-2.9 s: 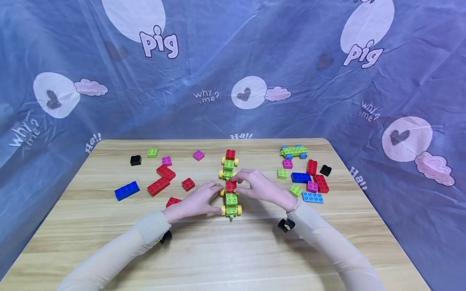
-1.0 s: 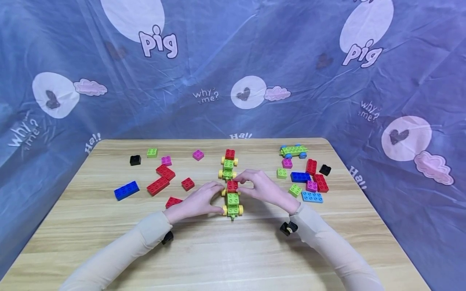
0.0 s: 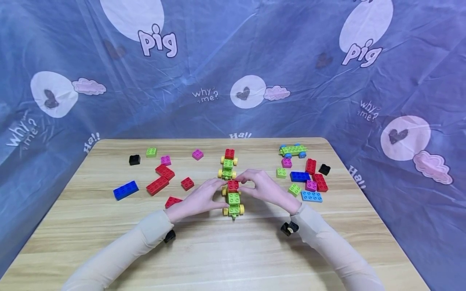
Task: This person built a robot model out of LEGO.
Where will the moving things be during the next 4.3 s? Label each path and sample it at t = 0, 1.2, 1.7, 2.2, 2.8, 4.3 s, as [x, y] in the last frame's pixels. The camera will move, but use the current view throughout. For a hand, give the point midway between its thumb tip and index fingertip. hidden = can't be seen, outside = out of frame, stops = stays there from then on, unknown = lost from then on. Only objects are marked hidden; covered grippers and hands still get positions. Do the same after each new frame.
green toy car with yellow wheels and red top brick: [234, 199] [238, 196] [240, 194] [243, 190] [248, 188] [255, 179]
left hand: [232, 195] [238, 189] [241, 187] [245, 183] [250, 181] [257, 171]
right hand: [241, 187] [246, 184] [253, 182] [266, 180] [282, 183] [321, 198]

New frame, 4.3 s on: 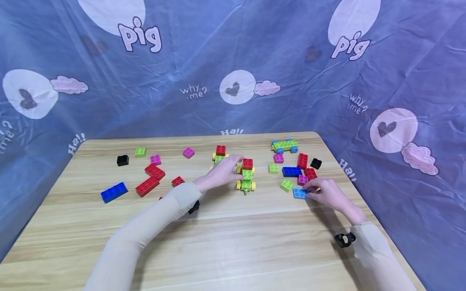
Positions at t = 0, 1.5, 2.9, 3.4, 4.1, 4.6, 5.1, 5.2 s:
light blue flat plate: [303, 194] [267, 206] [239, 200] [235, 199] [233, 198] stops
left hand: [249, 168] [252, 164] [222, 166] [200, 181] [180, 206] [175, 208] [179, 206] [181, 206]
right hand: [313, 193] [279, 209] [251, 201] [247, 200] [244, 199] stops

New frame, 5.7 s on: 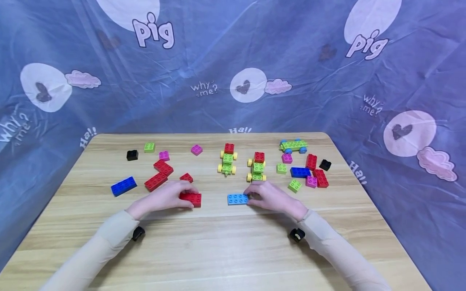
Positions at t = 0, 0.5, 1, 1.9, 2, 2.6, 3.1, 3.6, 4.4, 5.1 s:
long red brick: [191, 199] [200, 199] [208, 196] [216, 196] stops
left hand: [199, 202] [209, 202] [217, 198] [225, 198] [226, 198] stops
right hand: [250, 201] [246, 201] [244, 201] stops

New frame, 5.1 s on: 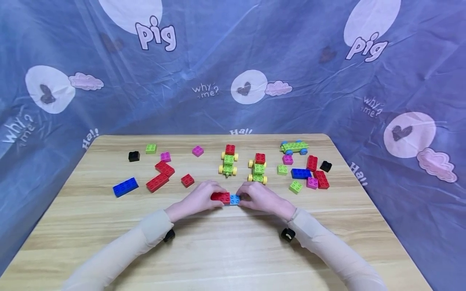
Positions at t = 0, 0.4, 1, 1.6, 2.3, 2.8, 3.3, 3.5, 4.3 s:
long red brick: [322, 179] [322, 179] [322, 179] [322, 179] [322, 179] [322, 180] [325, 179] [326, 177] [294, 164]
left hand: [230, 200] [228, 199] [226, 199] [215, 201] stops
right hand: [241, 202] [241, 202] [241, 202] [247, 192] [324, 158] [328, 174] [333, 177] [334, 175] [300, 164]

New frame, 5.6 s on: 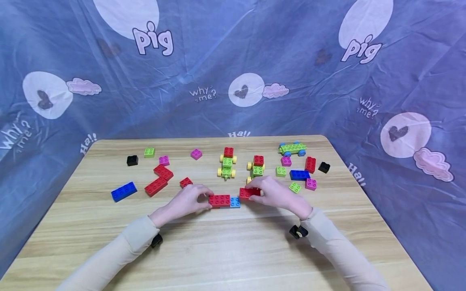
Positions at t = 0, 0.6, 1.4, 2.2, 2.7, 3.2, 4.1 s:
long red brick: [250, 193] [244, 199] [241, 199] stops
right hand: [251, 195] [245, 200] [241, 201] stops

